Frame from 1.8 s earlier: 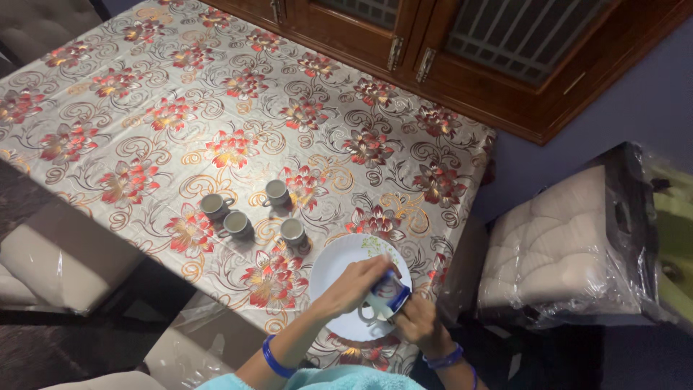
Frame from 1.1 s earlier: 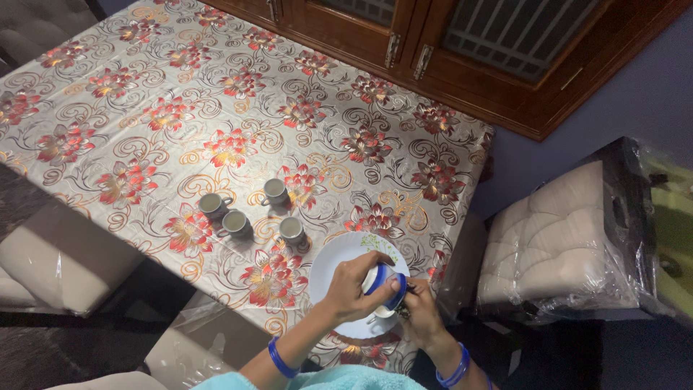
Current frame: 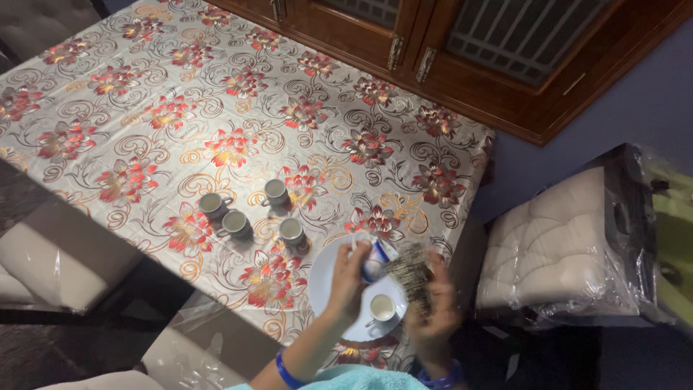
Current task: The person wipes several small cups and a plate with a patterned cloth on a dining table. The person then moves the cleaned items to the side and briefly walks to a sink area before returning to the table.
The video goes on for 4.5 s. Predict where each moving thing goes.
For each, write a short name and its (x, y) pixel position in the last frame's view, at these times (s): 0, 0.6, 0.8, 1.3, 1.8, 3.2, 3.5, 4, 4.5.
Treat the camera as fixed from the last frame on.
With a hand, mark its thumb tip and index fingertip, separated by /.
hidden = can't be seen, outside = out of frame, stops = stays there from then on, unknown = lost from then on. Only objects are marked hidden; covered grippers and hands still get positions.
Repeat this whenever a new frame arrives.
white cup with blue band: (375, 260) (396, 258) (405, 266) (382, 259) (403, 271) (417, 260) (403, 253) (401, 253) (395, 257)
dark patterned cloth: (413, 277) (420, 252) (420, 244) (391, 256) (406, 254) (400, 298) (410, 294) (415, 286) (410, 278)
left hand: (363, 244)/(365, 245) (394, 266)/(371, 236) (405, 275)/(398, 248) (381, 261)/(377, 256) (393, 283)/(390, 277) (396, 287)/(395, 274) (387, 279)/(381, 265) (388, 284)/(383, 271) (382, 287)/(381, 276)
right hand: (418, 294)/(427, 285) (416, 260)/(411, 247) (422, 256)/(411, 246) (398, 283)/(398, 241) (414, 267)/(409, 277) (414, 271)/(400, 264) (427, 275)/(410, 266) (431, 271)/(404, 268) (419, 271)/(399, 267)

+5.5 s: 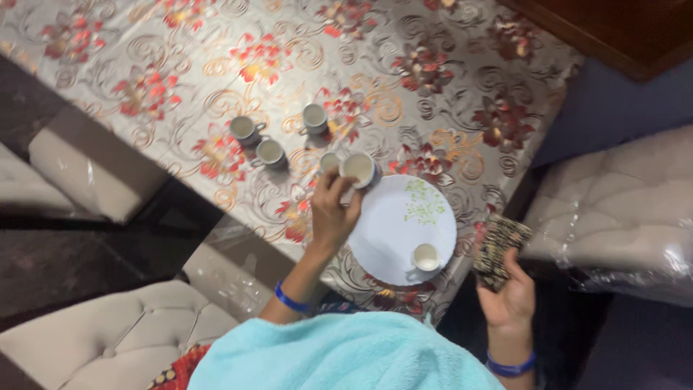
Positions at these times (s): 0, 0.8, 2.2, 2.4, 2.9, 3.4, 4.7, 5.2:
white cup with blue band: (358, 170) (286, 102) hidden hidden (280, 128) stops
white cup with blue band: (426, 259) (426, 259) (434, 273) (446, 293) (452, 312) (417, 280) (442, 298) (439, 322)
dark patterned cloth: (499, 251) (514, 257) (511, 307) (496, 295) (456, 293) (427, 276) (442, 276) (435, 287)
left hand: (359, 192)/(354, 181) (302, 118)/(291, 119) (434, 282)/(425, 248) (444, 299)/(437, 261) (443, 314)/(456, 275) (410, 288)/(432, 258) (445, 269)/(444, 244) (446, 287)/(443, 262)
right hand: (512, 249)/(498, 231) (524, 254)/(513, 241) (514, 310)/(512, 290) (495, 300)/(507, 286) (466, 305)/(459, 302) (419, 271)/(416, 269) (443, 278)/(434, 268) (431, 275)/(427, 268)

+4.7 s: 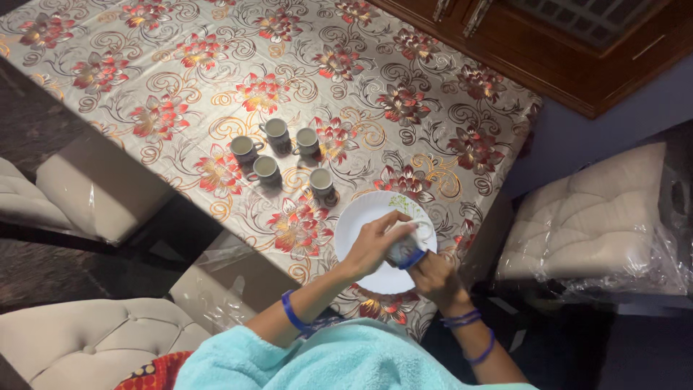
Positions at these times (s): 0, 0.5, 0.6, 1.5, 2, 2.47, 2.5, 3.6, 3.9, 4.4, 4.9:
white cup with blue band: (406, 248) (399, 251) (401, 249) (396, 233) (390, 226) (398, 253) (400, 253) (422, 253) (420, 259) (400, 236) (394, 244)
dark patterned cloth: (416, 265) (409, 274) (412, 273) (414, 264) (402, 224) (408, 256) (409, 256) (465, 217) (415, 229) (408, 229) (415, 249)
left hand: (412, 235)/(413, 222) (411, 242)/(409, 226) (407, 242)/(410, 225) (405, 228)/(397, 211) (384, 214)/(386, 210) (405, 236)/(390, 227) (407, 238)/(392, 227) (431, 240)/(418, 219) (431, 235)/(428, 225) (391, 210)/(402, 228) (388, 215)/(398, 229)
right hand: (417, 268)/(408, 258) (405, 262)/(401, 257) (406, 262)/(403, 256) (419, 249)/(409, 240) (357, 274)/(397, 233) (380, 283)/(389, 224) (384, 285)/(384, 227) (484, 223)/(475, 218) (437, 234)/(428, 233) (408, 243)/(411, 223) (413, 262)/(411, 246)

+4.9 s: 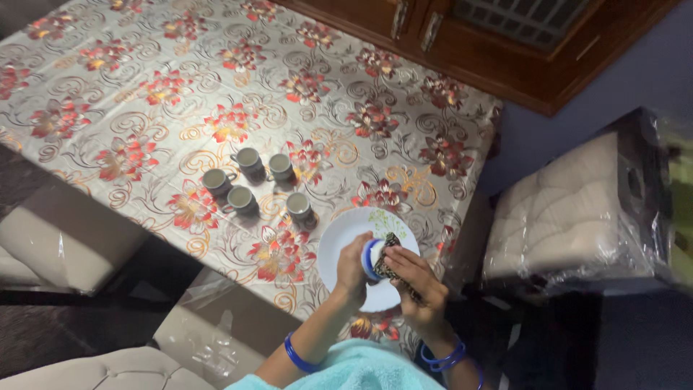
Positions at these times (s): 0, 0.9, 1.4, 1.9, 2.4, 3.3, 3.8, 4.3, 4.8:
white cup with blue band: (375, 260) (397, 281) (396, 274) (364, 249) (394, 270) (383, 258) (356, 249) (334, 242) (325, 184)
dark patterned cloth: (394, 263) (417, 261) (422, 231) (383, 260) (386, 235) (391, 281) (407, 266) (447, 272) (444, 282)
left hand: (365, 231)/(377, 244) (388, 253)/(402, 251) (381, 248)/(390, 250) (351, 231)/(357, 232) (389, 258)/(386, 249) (388, 248)/(376, 236) (374, 246)/(360, 238) (341, 228)/(323, 232) (343, 189)/(334, 174)
right hand: (394, 277)/(389, 261) (433, 243)/(412, 258) (456, 225)/(438, 220) (384, 277)/(390, 255) (406, 246)/(388, 245) (398, 255)/(384, 250) (413, 270)/(410, 250) (452, 277)/(448, 262) (451, 285)/(447, 272)

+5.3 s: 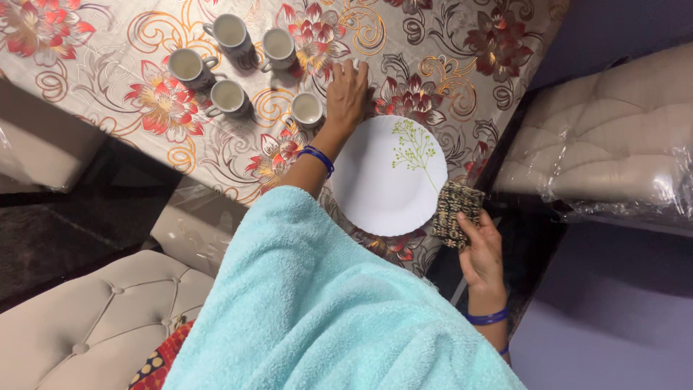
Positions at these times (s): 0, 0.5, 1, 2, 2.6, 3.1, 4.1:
white cup with blue band: (349, 80) (353, 80) (359, 90) stops
dark patterned cloth: (458, 214) (429, 207) (427, 170) (419, 180) (361, 177) (367, 167) (359, 209)
left hand: (370, 89)/(362, 67) (360, 88)/(364, 59) (342, 175)/(322, 159) (340, 173)/(332, 157) stops
right hand: (459, 216)/(462, 199) (429, 211)/(434, 196) (433, 189)/(437, 165) (440, 189)/(422, 179) (371, 190)/(349, 169) (379, 172)/(359, 155) (369, 224)/(344, 208)

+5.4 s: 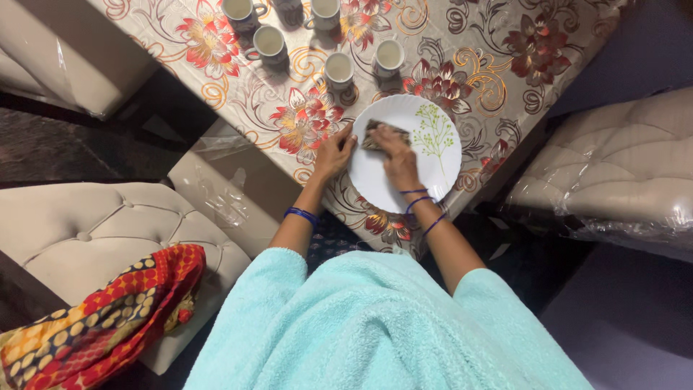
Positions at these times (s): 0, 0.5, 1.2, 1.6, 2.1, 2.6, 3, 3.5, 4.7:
dark patterned cloth: (384, 138) (412, 203) (391, 119) (442, 146) (410, 142) (373, 197) (399, 118) (362, 177) (416, 119)
right hand: (389, 156)/(373, 130) (434, 212)/(401, 200) (398, 126)/(390, 125) (441, 159)/(439, 145) (423, 161)/(410, 138) (396, 211)/(375, 187) (407, 140)/(403, 105) (375, 194)/(351, 172) (428, 126)/(406, 117)

